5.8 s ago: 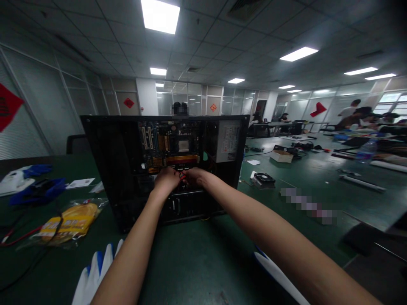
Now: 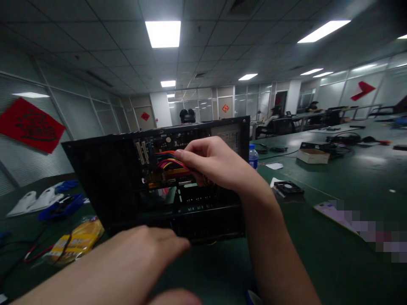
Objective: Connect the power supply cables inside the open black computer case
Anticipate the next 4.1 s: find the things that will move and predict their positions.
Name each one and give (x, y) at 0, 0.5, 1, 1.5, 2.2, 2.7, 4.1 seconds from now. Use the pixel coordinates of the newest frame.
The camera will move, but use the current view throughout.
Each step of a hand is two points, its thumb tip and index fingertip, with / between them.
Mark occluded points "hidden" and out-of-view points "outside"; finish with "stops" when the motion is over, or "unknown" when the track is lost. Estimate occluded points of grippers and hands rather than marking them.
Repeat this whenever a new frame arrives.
multicolored power cable bundle with black connector: (170, 163) (183, 180) (178, 180) (181, 185) (176, 180) (184, 175) (185, 171)
left hand: (168, 255)/(170, 226) (174, 158)/(191, 160) (174, 177)/(180, 150) (175, 178)/(180, 151) (189, 214)/(186, 154) (178, 161)/(168, 159) (186, 175)/(176, 150)
right hand: (172, 154)/(180, 171) (171, 166)/(177, 176) (163, 169)/(169, 182) (160, 161)/(161, 178) (154, 187)/(155, 189) (173, 141)/(172, 161) (183, 139)/(182, 134)

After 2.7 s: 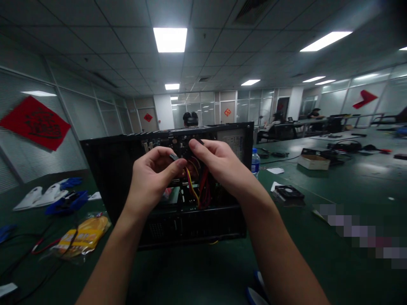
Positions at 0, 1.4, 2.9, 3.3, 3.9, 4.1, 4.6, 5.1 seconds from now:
multicolored power cable bundle with black connector: (193, 173) (195, 169) (189, 178) (183, 183) (189, 193) (189, 193) (186, 191) (188, 187)
left hand: (188, 160)/(178, 159) (196, 172)/(185, 150) (184, 164)/(183, 169) (179, 177)/(179, 183) (183, 189)/(181, 193) (183, 189)/(181, 193) (183, 187)/(182, 192) (192, 193)/(185, 195)
right hand: (187, 142)/(182, 160) (197, 141)/(193, 136) (194, 163)/(182, 161) unknown

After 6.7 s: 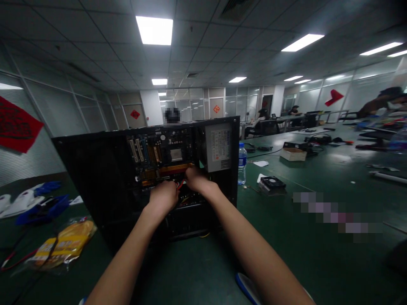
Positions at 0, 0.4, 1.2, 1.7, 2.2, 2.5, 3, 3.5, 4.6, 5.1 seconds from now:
multicolored power cable bundle with black connector: (181, 188) (182, 188) (181, 189) (181, 188) (181, 188) (181, 188) (182, 187) (180, 186) (185, 195) (164, 187)
left hand: (176, 192)/(173, 193) (176, 193)/(173, 194) (176, 193)/(173, 194) (176, 192)/(172, 193) (177, 191)/(173, 193) (177, 190)/(173, 193) (178, 187)/(172, 184) (175, 190)/(177, 190) (182, 191)/(178, 194) (158, 162)/(157, 176)
right hand: (188, 181)/(186, 180) (188, 184)/(186, 181) (187, 182)/(186, 180) (186, 184)/(186, 182) (186, 186)/(186, 182) (186, 187)/(186, 180) (184, 186)/(185, 181) (179, 178)/(178, 181) unknown

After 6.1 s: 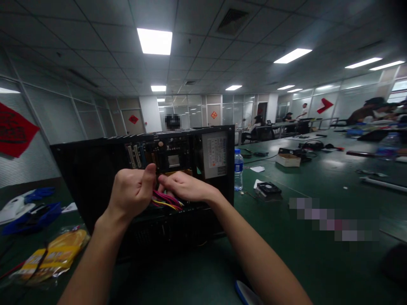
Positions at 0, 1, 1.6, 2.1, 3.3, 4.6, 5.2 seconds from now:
multicolored power cable bundle with black connector: (164, 198) (168, 153) (171, 175) (182, 180) (186, 167) (189, 190) (190, 185)
left hand: (155, 168)/(149, 196) (156, 150)/(169, 158) (162, 156)/(171, 148) (176, 166)/(174, 144) (191, 193)/(179, 147) (204, 198)/(189, 156) (201, 191)/(175, 146)
right hand: (156, 181)/(163, 202) (172, 148)/(180, 179) (165, 150)/(165, 188) (167, 147)/(169, 168) (164, 171)/(174, 182) (179, 170)/(175, 182) (178, 175)/(168, 169)

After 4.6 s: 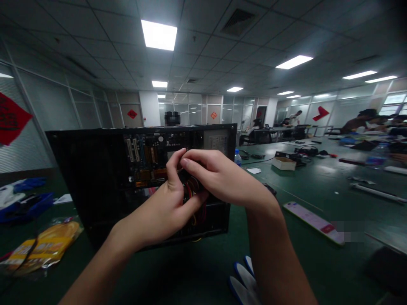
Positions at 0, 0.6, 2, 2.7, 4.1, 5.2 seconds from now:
multicolored power cable bundle with black connector: (189, 185) (191, 179) (172, 176) (174, 190) stops
left hand: (204, 193)/(190, 151) (202, 186)/(177, 139) (165, 172)/(165, 176) (168, 189)/(166, 192) (170, 187)/(167, 192) (169, 186)/(166, 190)
right hand: (181, 164)/(176, 176) (180, 168)/(170, 161) (175, 160)/(168, 147) (182, 183)/(180, 177) (174, 186)/(171, 182) (173, 186)/(168, 183)

